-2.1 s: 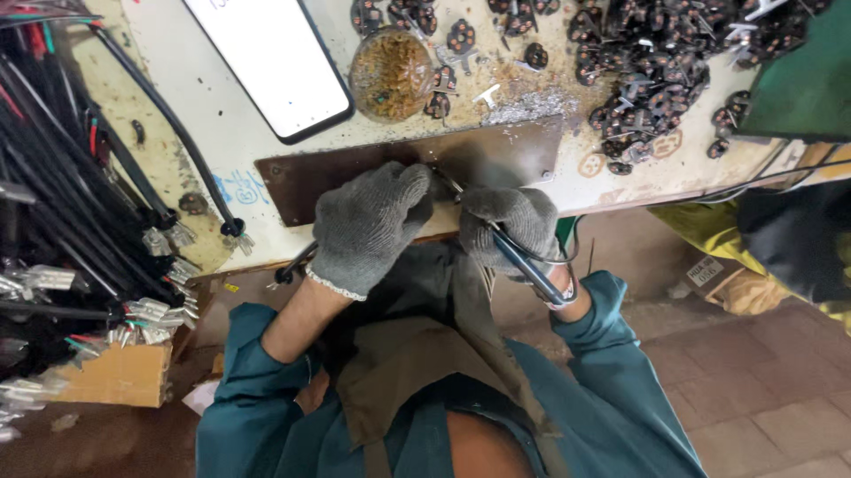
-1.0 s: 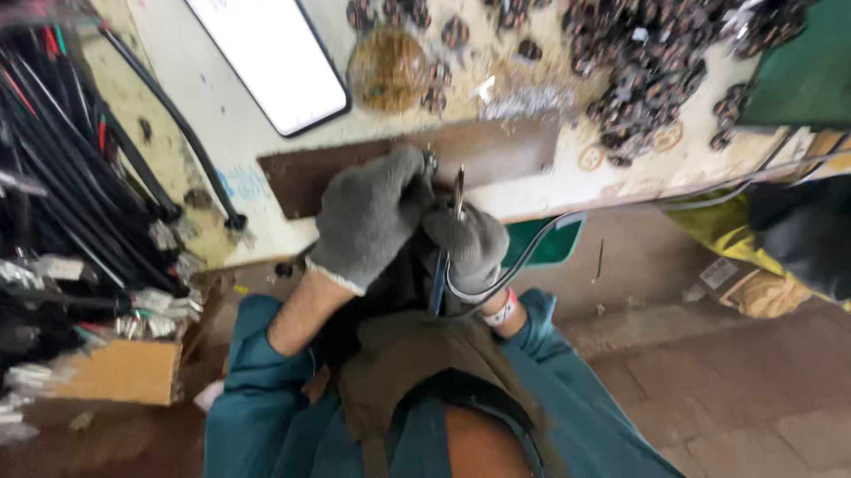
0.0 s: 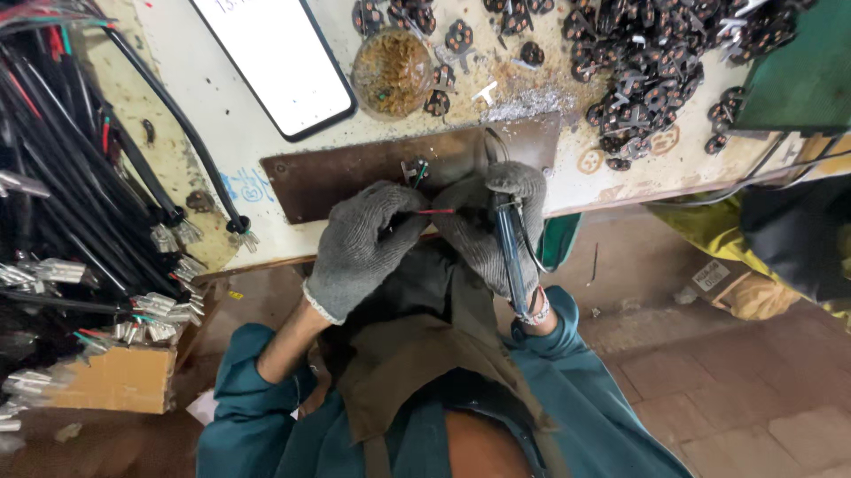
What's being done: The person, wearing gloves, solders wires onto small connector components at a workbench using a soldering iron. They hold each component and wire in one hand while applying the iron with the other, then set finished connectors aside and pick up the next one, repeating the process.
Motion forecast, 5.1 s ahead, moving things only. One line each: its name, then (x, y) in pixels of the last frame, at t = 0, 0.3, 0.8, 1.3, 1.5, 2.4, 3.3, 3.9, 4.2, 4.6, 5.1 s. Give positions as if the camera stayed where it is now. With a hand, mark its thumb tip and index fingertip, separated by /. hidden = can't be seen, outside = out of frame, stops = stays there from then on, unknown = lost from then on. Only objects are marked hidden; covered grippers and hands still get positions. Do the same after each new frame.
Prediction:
blue-handled soldering iron: (508, 232) (502, 240) (511, 233) (531, 214) (518, 225) (483, 221) (491, 258) (488, 257) (495, 255) (482, 259) (560, 218)
black cable with red and green wires: (399, 218) (395, 218) (400, 216) (256, 224) (357, 193) (299, 263) (307, 254) (314, 252) (314, 252) (315, 253) (297, 257)
small round black connector: (418, 170) (415, 169) (423, 170) (324, 36) (349, 123) (437, 178) (435, 183) (431, 183) (437, 185) (432, 183) (411, 182)
left hand: (423, 221)/(417, 204) (417, 214)/(413, 206) (424, 210)/(422, 199) (370, 64)/(367, 60) (383, 171)/(374, 165) (420, 199)/(418, 186) (427, 197)/(422, 180) (432, 194)/(422, 195) (428, 199)/(421, 196) (432, 194)/(422, 191) (404, 193)/(401, 184)
right hand: (438, 219)/(450, 205) (437, 221)/(458, 200) (447, 209)/(475, 195) (476, 193)/(513, 174) (464, 193)/(480, 186) (434, 211)/(451, 184) (462, 238)/(465, 228) (463, 247)/(462, 224) (462, 243)/(467, 224) (453, 242)/(460, 224) (504, 178)/(522, 165)

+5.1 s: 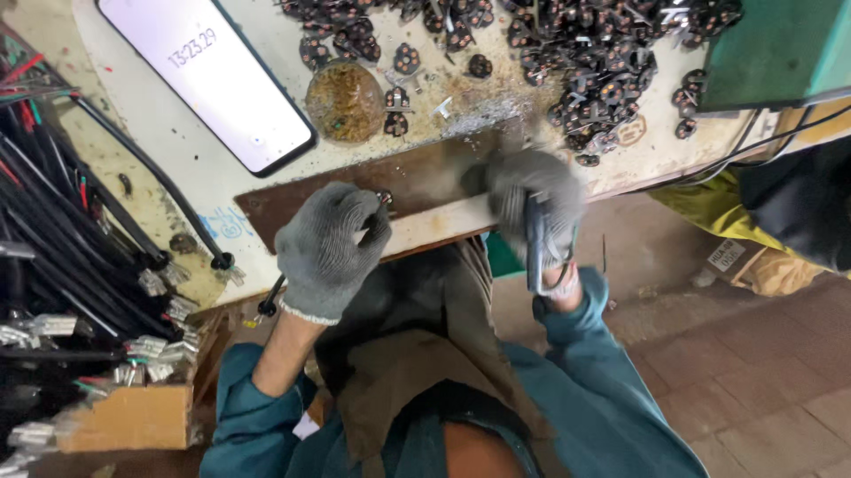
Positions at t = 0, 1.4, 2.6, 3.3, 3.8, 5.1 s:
blue-handled soldering iron: (535, 219) (449, 224) (488, 227) (481, 240) (481, 253) (485, 250)
black cable with red and green wires: (154, 174) (154, 174) (280, 278) (372, 260) (367, 256) (374, 263)
left hand: (379, 212)/(373, 204) (395, 226)/(384, 212) (311, 272)/(293, 249) (394, 255)/(387, 245) (381, 252)/(379, 242) (399, 261)/(395, 244)
right hand: (475, 185)/(490, 171) (410, 207)/(437, 198) (456, 234)/(476, 190) (409, 247)/(418, 224) (416, 244)/(429, 232) (412, 249)/(419, 236)

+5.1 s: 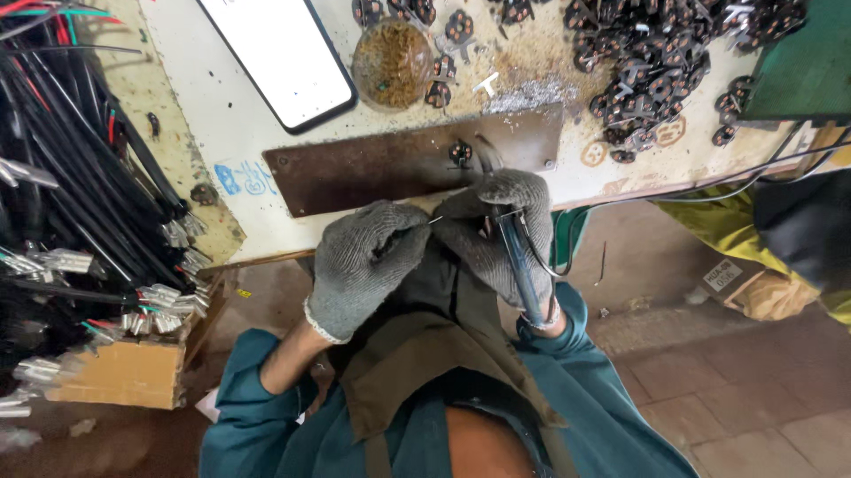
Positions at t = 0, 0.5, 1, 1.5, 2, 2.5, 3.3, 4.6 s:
blue-handled soldering iron: (511, 236) (505, 213) (488, 210) (506, 246) (502, 242) (496, 243) (491, 246) (518, 206)
black cable with red and green wires: (396, 238) (353, 141) (386, 200) (316, 263) (324, 261) (328, 249) (320, 260) (314, 257)
small round black connector: (460, 153) (460, 153) (434, 166) (435, 166) (433, 165) (434, 162) (430, 165) (431, 175)
left hand: (420, 239)/(418, 221) (396, 107)/(384, 109) (416, 185)/(407, 180) (427, 188)/(420, 174) (435, 189)/(425, 182) (436, 187)/(425, 171) (434, 197)/(426, 175) (433, 204)/(420, 176)
right hand: (434, 228)/(445, 215) (450, 195)/(494, 183) (454, 190)/(487, 176) (471, 222)/(485, 212) (466, 227)/(468, 220) (469, 214)/(467, 207) (464, 225)/(466, 209) (491, 176)/(496, 162)

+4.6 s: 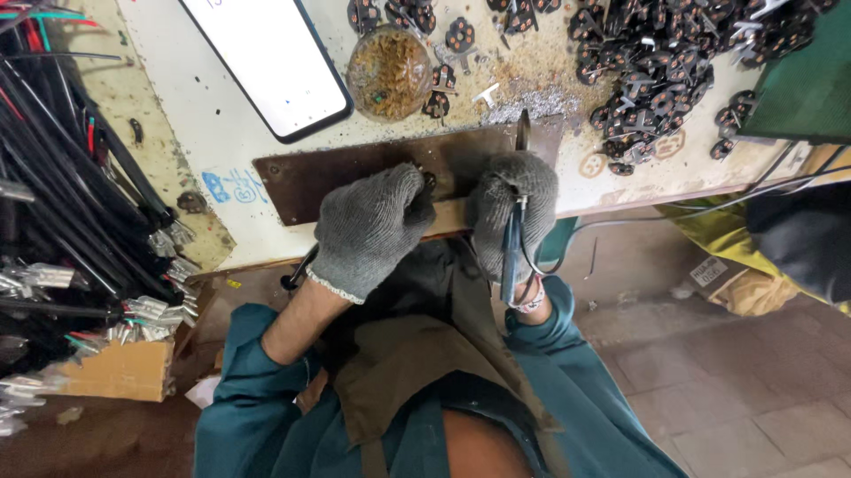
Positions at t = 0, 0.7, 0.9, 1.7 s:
blue-handled soldering iron: (515, 212) (506, 246) (501, 238) (517, 235)
black cable with red and green wires: (306, 262) (402, 218) (395, 216) (406, 226)
left hand: (428, 208)/(416, 180) (425, 186)/(408, 185) (409, 221)/(401, 194) (426, 223)/(423, 224)
right hand: (488, 181)/(493, 166) (439, 229)/(445, 221) (436, 212)/(440, 204) (442, 223)/(465, 200)

